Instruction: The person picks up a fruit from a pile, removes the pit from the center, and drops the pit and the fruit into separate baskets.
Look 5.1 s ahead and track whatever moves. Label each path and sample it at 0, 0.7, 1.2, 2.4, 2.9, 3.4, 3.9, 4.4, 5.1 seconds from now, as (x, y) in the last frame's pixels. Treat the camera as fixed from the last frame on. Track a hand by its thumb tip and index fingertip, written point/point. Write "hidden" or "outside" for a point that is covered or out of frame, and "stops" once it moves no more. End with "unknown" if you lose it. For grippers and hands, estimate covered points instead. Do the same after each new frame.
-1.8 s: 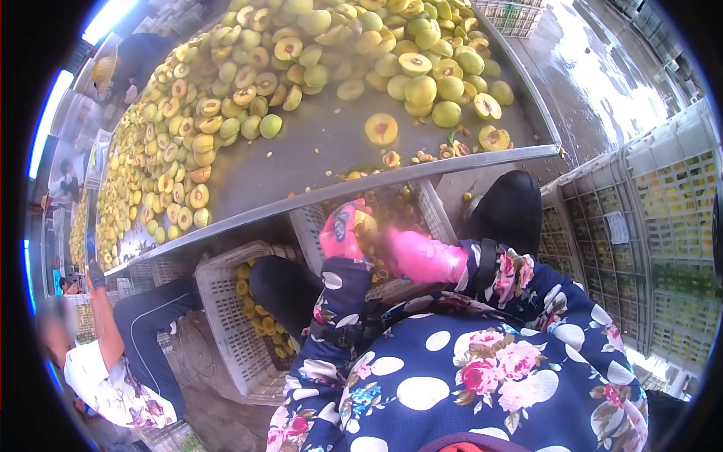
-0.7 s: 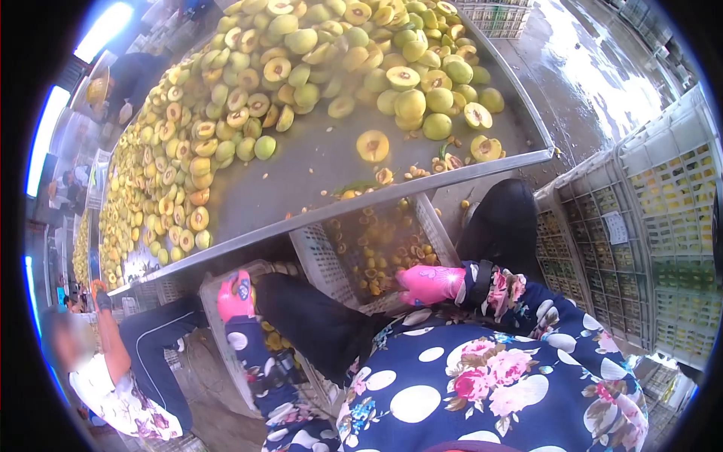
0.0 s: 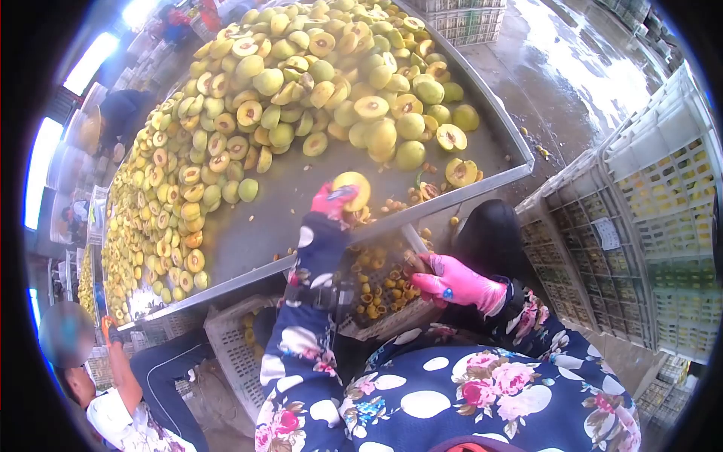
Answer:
pitting knife: (413, 262) (358, 287) (362, 279) (371, 283) (365, 294) (353, 297) (380, 293) (384, 292) (350, 261)
yellow-green peach half: (351, 190) (331, 278) (337, 273) (350, 282) (349, 277) (332, 272) hidden hidden hidden
yellow-green peach half: (249, 190) (249, 190) (249, 190) (249, 190) (249, 190) (249, 190) (249, 190) (251, 183) (306, 256)
left hand: (346, 191)/(347, 183) (304, 256)/(330, 240) (312, 253)/(334, 239) (329, 263)/(338, 256) (326, 261)/(335, 255) (306, 265)/(321, 256) (224, 318)/(223, 314) (259, 186)/(250, 176) (286, 255)/(295, 224)
right hand: (413, 280)/(411, 273) (366, 309)/(373, 290) (370, 299)/(367, 286) (376, 303)/(381, 289) (364, 312)/(370, 317) (368, 312)/(369, 330) (396, 322)/(403, 316) (385, 302)/(394, 298) (351, 282)/(352, 279)

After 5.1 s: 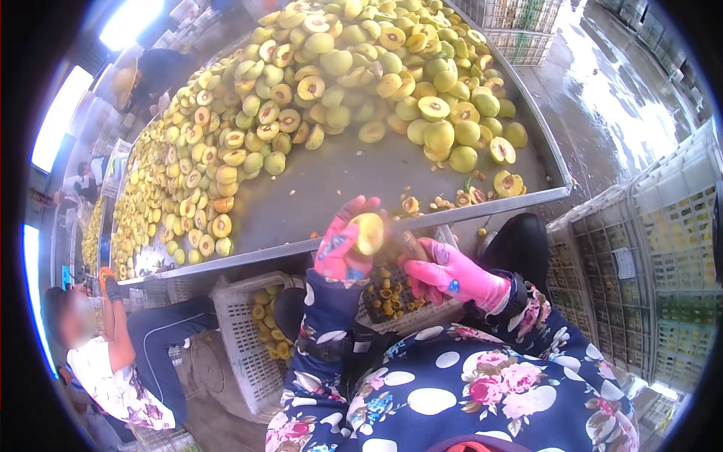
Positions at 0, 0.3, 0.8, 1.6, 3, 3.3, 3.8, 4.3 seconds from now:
pitting knife: (409, 245) (421, 245) (416, 269) (392, 271) (389, 280) hidden hidden hidden
yellow-green peach half: (367, 234) (385, 242) (367, 258) (370, 271) hidden hidden hidden hidden
left hand: (350, 229)/(360, 201) (388, 249)/(378, 203) (334, 234)/(371, 225) (345, 250)/(374, 243) (370, 252)/(365, 253) (372, 254)/(366, 254) (381, 261)/(382, 255) (391, 260)/(393, 257)
right hand: (410, 265)/(405, 264) (419, 265)/(408, 263) (416, 293)/(414, 280) (401, 294)/(412, 277) (393, 299)/(393, 297) (391, 295)/(390, 296) (400, 285)/(400, 292) (399, 289)/(408, 292)

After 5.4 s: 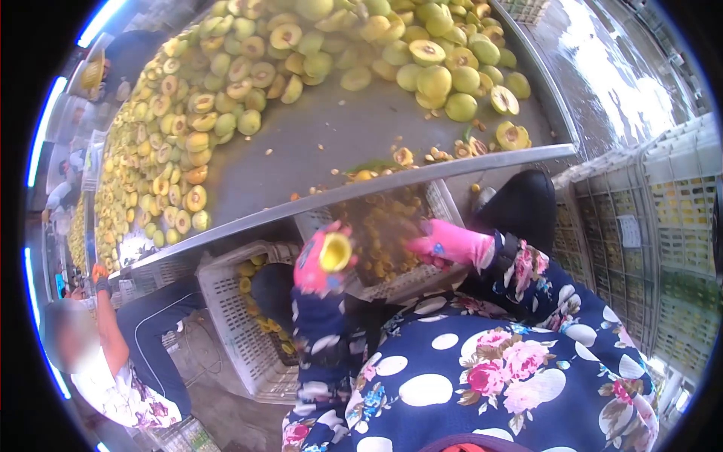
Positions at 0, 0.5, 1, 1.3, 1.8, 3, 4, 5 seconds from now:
pitting knife: (404, 229) (411, 242) (395, 229) (370, 219) (381, 223) (404, 253) (418, 162) (421, 236)
yellow-green peach half: (250, 122) (250, 122) (251, 148) (315, 200) (354, 210) hidden hidden hidden
yellow-green peach half: hidden hidden hidden hidden hidden hidden (351, 140) (365, 219)
left hand: (306, 237)/(326, 227) (226, 151)/(227, 153) (229, 134)/(252, 131) (283, 180)/(311, 168) (340, 195)/(350, 177) (226, 235)/(220, 233) (346, 144)/(344, 131) (329, 195)/(364, 182)
right hand: (408, 248)/(419, 251) (409, 257)/(420, 257) (397, 249)/(404, 249) (375, 246)/(387, 232) (385, 249)/(398, 232) (410, 270)/(419, 269) (410, 190)/(406, 186) (421, 263)/(417, 249)

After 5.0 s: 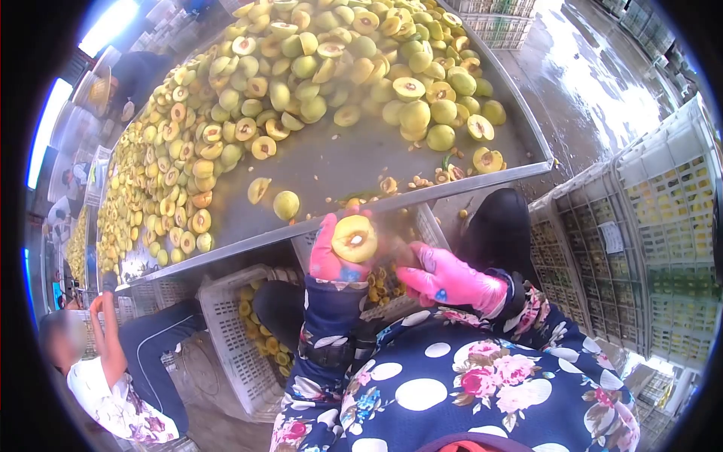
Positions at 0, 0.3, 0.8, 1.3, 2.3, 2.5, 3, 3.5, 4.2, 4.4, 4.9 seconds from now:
pitting knife: (401, 251) (392, 254) (388, 256) (394, 260) (387, 264) (397, 251) (377, 250) (379, 259) (384, 261) (381, 262) (371, 264)
yellow-green peach half: (354, 238) (362, 240) (373, 240) (380, 245) hidden hidden hidden hidden hidden hidden hidden
yellow-green peach half: hidden hidden (317, 199) (317, 199) (317, 199) (331, 192) (345, 241) (354, 254) (365, 253) (362, 252) (360, 245)
left hand: (323, 217)/(353, 207) (330, 222)/(355, 206) (349, 225)/(361, 212) (366, 231)/(375, 221) (290, 207)/(274, 197) (338, 184)/(324, 179) (322, 219)/(348, 209) (328, 231)/(352, 216) (348, 234)/(366, 227) (345, 235)/(364, 227) (339, 234)/(358, 221)
right hand: (401, 273)/(400, 263) (396, 280)/(398, 274) (386, 278)/(390, 272) (396, 283)/(400, 289) (388, 280)/(394, 284) (397, 268)/(400, 272) (381, 274)/(383, 268) (379, 282)/(384, 279) (387, 285)/(383, 277) (384, 285)/(375, 282) (378, 281)/(381, 295)

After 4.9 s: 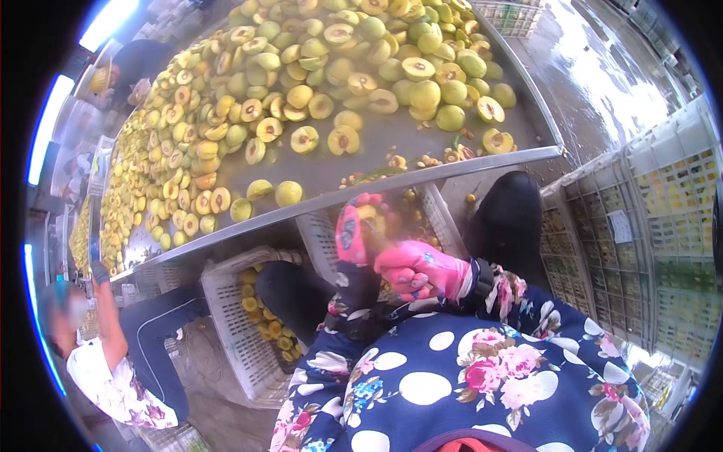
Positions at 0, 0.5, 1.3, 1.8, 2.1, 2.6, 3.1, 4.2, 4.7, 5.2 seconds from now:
pitting knife: (378, 242) (383, 246) (376, 223) (388, 238) (386, 239) (390, 243) (380, 254) (380, 222) (385, 224) (390, 229)
yellow-green peach half: (260, 191) (260, 191) (348, 217) (370, 227) (374, 226) (380, 226) (366, 234) hidden hidden hidden
yellow-green peach half: (288, 193) (288, 193) (288, 193) (288, 193) (288, 193) (288, 193) (288, 193) (339, 204) (359, 216) (367, 217)
left hand: (346, 211)/(365, 199) (230, 239)/(214, 226) (321, 199)/(342, 187) (354, 205)/(361, 201) (362, 202)/(366, 200) (366, 210)/(377, 205) (335, 218)/(352, 212) (316, 185)/(343, 178) (334, 195)/(362, 187) (348, 192)/(372, 191)
right hand: (386, 259)/(388, 274) (391, 265)/(405, 272) (379, 248)/(385, 242) (390, 261)/(398, 249) (390, 262)/(394, 253) (399, 265)/(402, 280) (395, 276)/(400, 290) (383, 246)/(388, 242) (387, 249)/(395, 236) (391, 250)/(387, 234)

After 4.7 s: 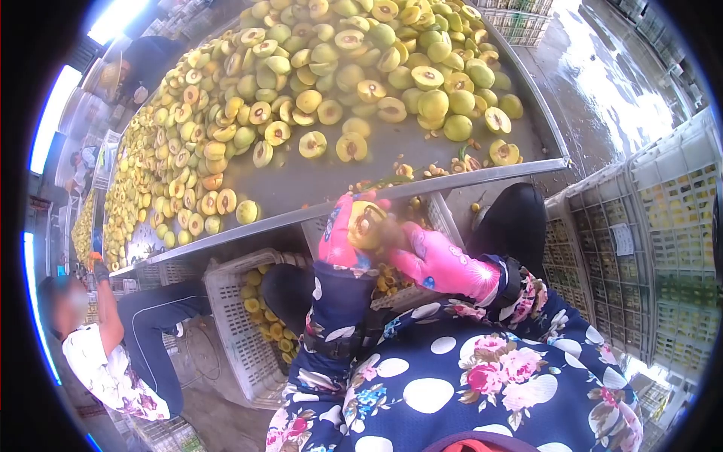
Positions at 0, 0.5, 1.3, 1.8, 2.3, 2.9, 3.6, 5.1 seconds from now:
pitting knife: (391, 233) (395, 237) (392, 250) (384, 259) (374, 269) (401, 268) (386, 226) (396, 253)
yellow-green peach half: (365, 225) (373, 226) (383, 242) (376, 249) (375, 245) hidden hidden hidden
yellow-green peach half: (312, 145) (312, 145) (312, 145) (312, 145) (312, 145) (312, 145) (346, 204) (380, 241)
left hand: (341, 202)/(369, 195) (355, 200)/(379, 199) (371, 217)/(369, 219) (365, 224)/(364, 223) (356, 229)/(367, 222) (254, 197)/(243, 194) (332, 193)/(343, 182) (371, 219)/(370, 218)
right hand: (392, 258)/(400, 245) (396, 259)/(392, 243) (396, 269)/(402, 256) (392, 277)/(393, 268) (380, 286)/(397, 291) (406, 280)/(412, 271) (391, 252)/(397, 248) (405, 276)/(396, 263)

